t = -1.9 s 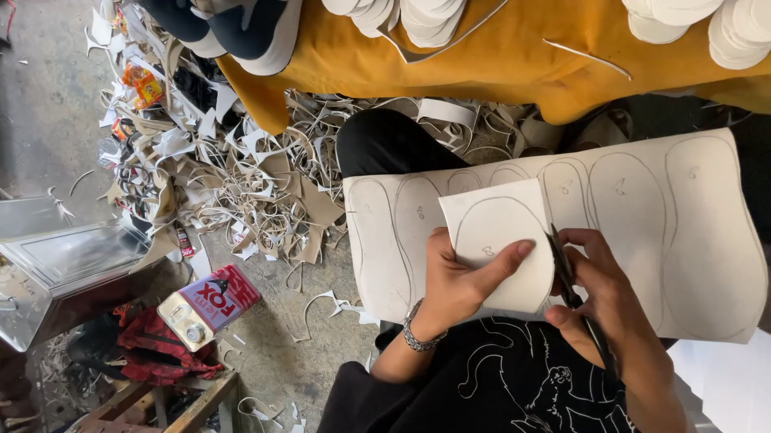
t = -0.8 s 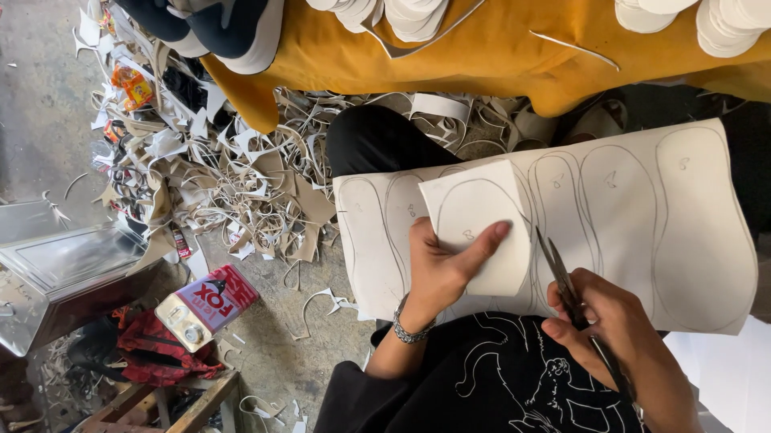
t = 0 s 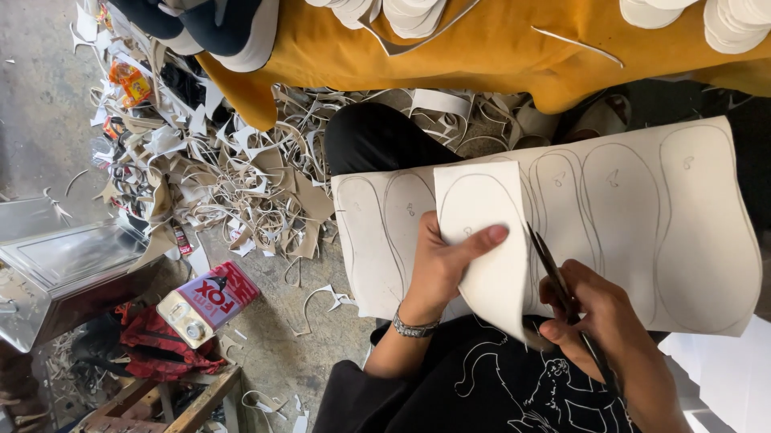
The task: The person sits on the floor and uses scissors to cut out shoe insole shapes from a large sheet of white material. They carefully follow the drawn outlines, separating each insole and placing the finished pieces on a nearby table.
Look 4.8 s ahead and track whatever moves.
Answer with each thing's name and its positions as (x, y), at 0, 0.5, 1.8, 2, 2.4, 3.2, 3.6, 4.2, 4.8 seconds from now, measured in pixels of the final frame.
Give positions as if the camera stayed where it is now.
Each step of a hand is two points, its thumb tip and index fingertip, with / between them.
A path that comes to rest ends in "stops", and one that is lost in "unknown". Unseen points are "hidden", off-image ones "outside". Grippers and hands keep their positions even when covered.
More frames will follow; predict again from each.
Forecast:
black metal scissors: (566, 301) (568, 302) (583, 296) (583, 297) (582, 300) (597, 299) (599, 304) (604, 307) (615, 303)
white insole piece marked 8: (487, 247) (500, 251) (528, 265) (528, 263) (525, 267) (524, 278) (522, 287) (511, 293) (516, 290)
left hand: (505, 233)/(494, 238) (522, 236)/(495, 261) (549, 266)/(506, 286) (548, 262)/(504, 286) (541, 257)/(504, 282) (543, 274)/(536, 274) (545, 285)/(543, 277) (539, 292)/(512, 294) (518, 296)/(524, 291)
right hand: (534, 319)/(554, 309) (542, 311)/(558, 306) (553, 317)/(581, 306) (549, 312)/(578, 305) (546, 324)/(568, 292) (556, 331)/(591, 302) (562, 345)/(598, 306) (557, 342)/(601, 295) (569, 335)/(613, 301)

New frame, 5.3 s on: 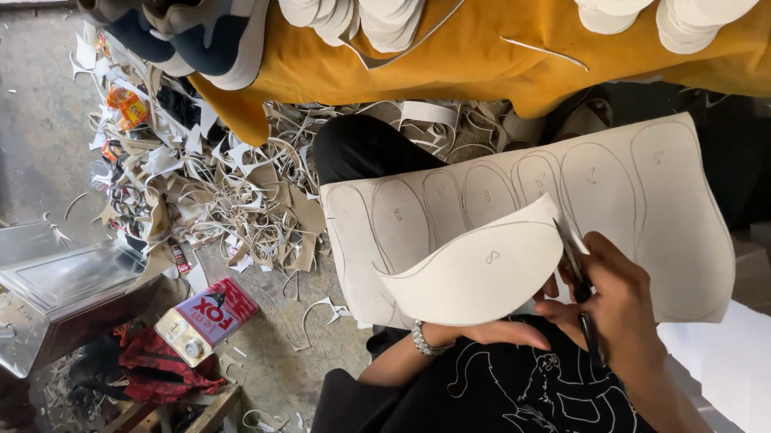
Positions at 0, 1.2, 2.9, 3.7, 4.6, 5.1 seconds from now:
black metal scissors: (581, 286) (595, 297) (600, 293) (599, 289) (607, 294) (597, 295)
white insole piece marked 8: (479, 269) (437, 276) (447, 229) (442, 222) (459, 222) (454, 226)
left hand: (541, 334)/(554, 309) (511, 275)/(520, 269) (510, 263)/(514, 250) (509, 267)/(523, 259) (526, 289)/(532, 267) (478, 250)/(450, 293)
right hand: (535, 307)/(575, 286) (556, 334)/(586, 294) (553, 324)/(605, 292) (554, 329)/(595, 288) (558, 329)/(603, 283) (551, 330)/(600, 289)

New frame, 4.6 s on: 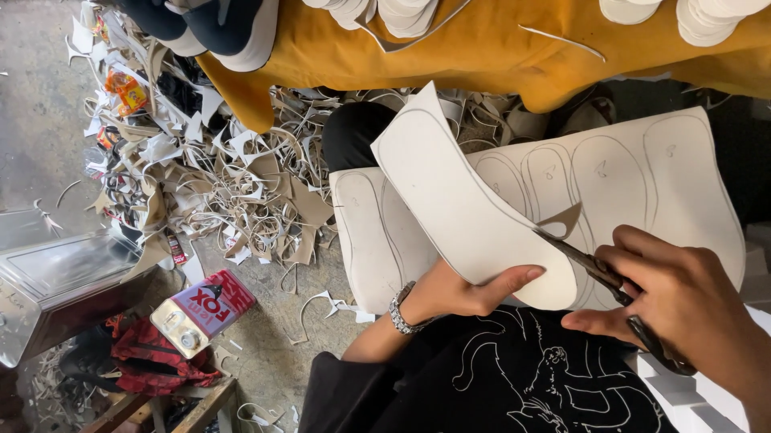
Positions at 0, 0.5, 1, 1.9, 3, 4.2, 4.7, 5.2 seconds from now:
black metal scissors: (612, 285) (602, 286) (599, 285) (594, 288) (575, 293) (580, 293) (579, 290) (584, 285)
white insole piece marked 8: (467, 210) (464, 213) (467, 214) (480, 221) (489, 227) (507, 210) (513, 211) (515, 213)
left hand: (534, 278)/(540, 257) (489, 236)/(459, 279) (495, 240)/(460, 282) (508, 248)/(464, 286) (515, 254)/(485, 281) (515, 221)/(487, 262) (524, 226)/(487, 270) (528, 233)/(500, 271)
right hand: (563, 319)/(608, 275) (556, 320)/(604, 281) (553, 322)/(602, 283) (548, 325)/(588, 285) (532, 330)/(562, 288) (530, 314)/(574, 286) (533, 313)/(571, 284) (537, 311)/(579, 279)

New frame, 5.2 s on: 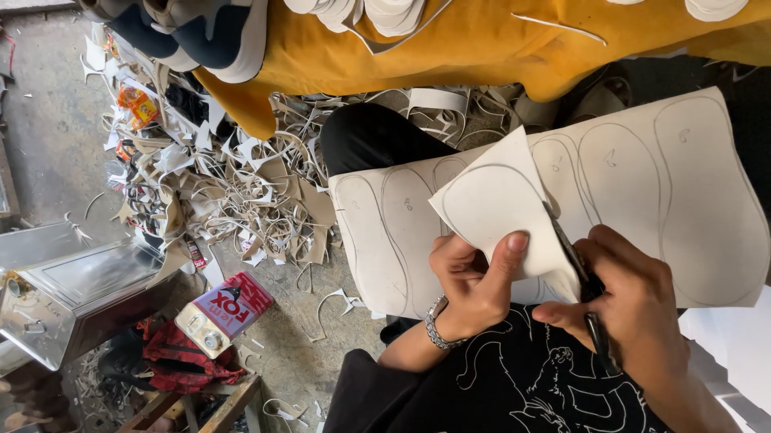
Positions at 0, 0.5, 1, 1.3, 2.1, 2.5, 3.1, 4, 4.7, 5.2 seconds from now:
black metal scissors: (584, 284) (588, 287) (591, 287) (593, 287) (593, 287) (604, 288) (609, 288) (644, 263) (653, 268) (656, 266)
white insole piece marked 8: (506, 214) (516, 233) (529, 239) (534, 245) (526, 262) (520, 271) (513, 275) (542, 205) (557, 208) (557, 204)
left hand: (518, 234)/(494, 273) (527, 253)/(515, 270) (529, 236)/(523, 261) (534, 241)/(523, 267) (538, 246)/(503, 280) (544, 255)/(508, 283) (548, 271)/(552, 264) (532, 381)/(566, 361) (600, 404)/(640, 420) (569, 370)/(601, 405)
right hand: (534, 313)/(580, 276) (541, 316)/(587, 284) (541, 314)/(588, 280) (544, 316)/(589, 280) (546, 321)/(595, 279) (550, 321)/(610, 285) (556, 324)/(618, 284) (587, 297)/(654, 273) (594, 291)/(655, 276) (595, 283)/(652, 270)

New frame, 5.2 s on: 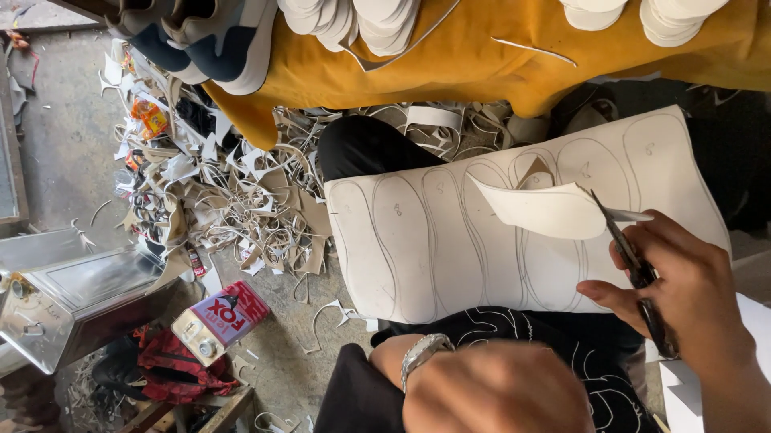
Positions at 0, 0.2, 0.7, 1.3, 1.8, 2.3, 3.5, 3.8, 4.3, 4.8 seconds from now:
black metal scissors: (634, 267) (637, 262) (586, 283) (589, 281) (588, 286) (595, 289) (598, 289) (594, 287) (587, 284) (583, 285)
white insole piece marked 8: (542, 209) (553, 199) (496, 224) (462, 249) (460, 252) (450, 254) (437, 208) (442, 206) (423, 215) (445, 209)
left hand: (537, 344)/(565, 375) (535, 252)/(539, 248) (545, 251)/(550, 238) (546, 244)/(539, 254) (551, 249)/(555, 260) (558, 270)/(547, 272) (536, 267)/(528, 260) (542, 273)/(537, 265) (507, 245)/(500, 269) (514, 251)/(490, 283)
right hand: (577, 284)/(631, 271) (582, 281)/(629, 271) (539, 305)/(577, 277) (542, 315)/(586, 277) (541, 324)/(577, 270) (544, 326)/(583, 269) (549, 327)/(610, 290) (548, 332)/(600, 286) (536, 325)/(593, 281) (530, 319)/(588, 282)

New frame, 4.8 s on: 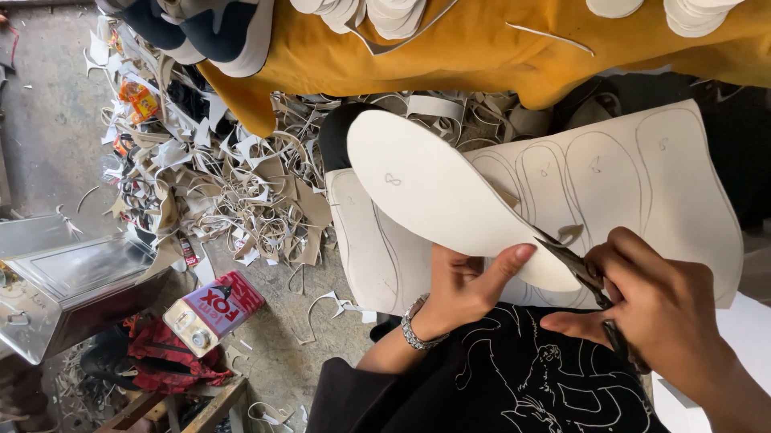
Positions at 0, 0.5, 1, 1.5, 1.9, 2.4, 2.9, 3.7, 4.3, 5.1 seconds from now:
white insole piece marked 8: (455, 204) (458, 200) (471, 196) (450, 194) (451, 204) (460, 204) (469, 202) (482, 200) (487, 206) (500, 209)
left hand: (527, 249)/(500, 282) (533, 247)/(503, 274) (532, 253)/(509, 276) (511, 230)/(481, 278) (513, 228)/(495, 264) (520, 230)/(508, 260) (528, 235)/(510, 268) (506, 219)/(505, 235) (510, 213)/(505, 237) (529, 219)/(521, 213)
right hand: (538, 318)/(598, 281) (531, 321)/(601, 277) (536, 310)/(603, 277) (539, 312)/(590, 289) (533, 310)/(584, 292) (534, 312)/(592, 289) (536, 316)/(586, 280) (537, 311)/(588, 280) (533, 305)/(586, 279) (536, 310)/(589, 270)

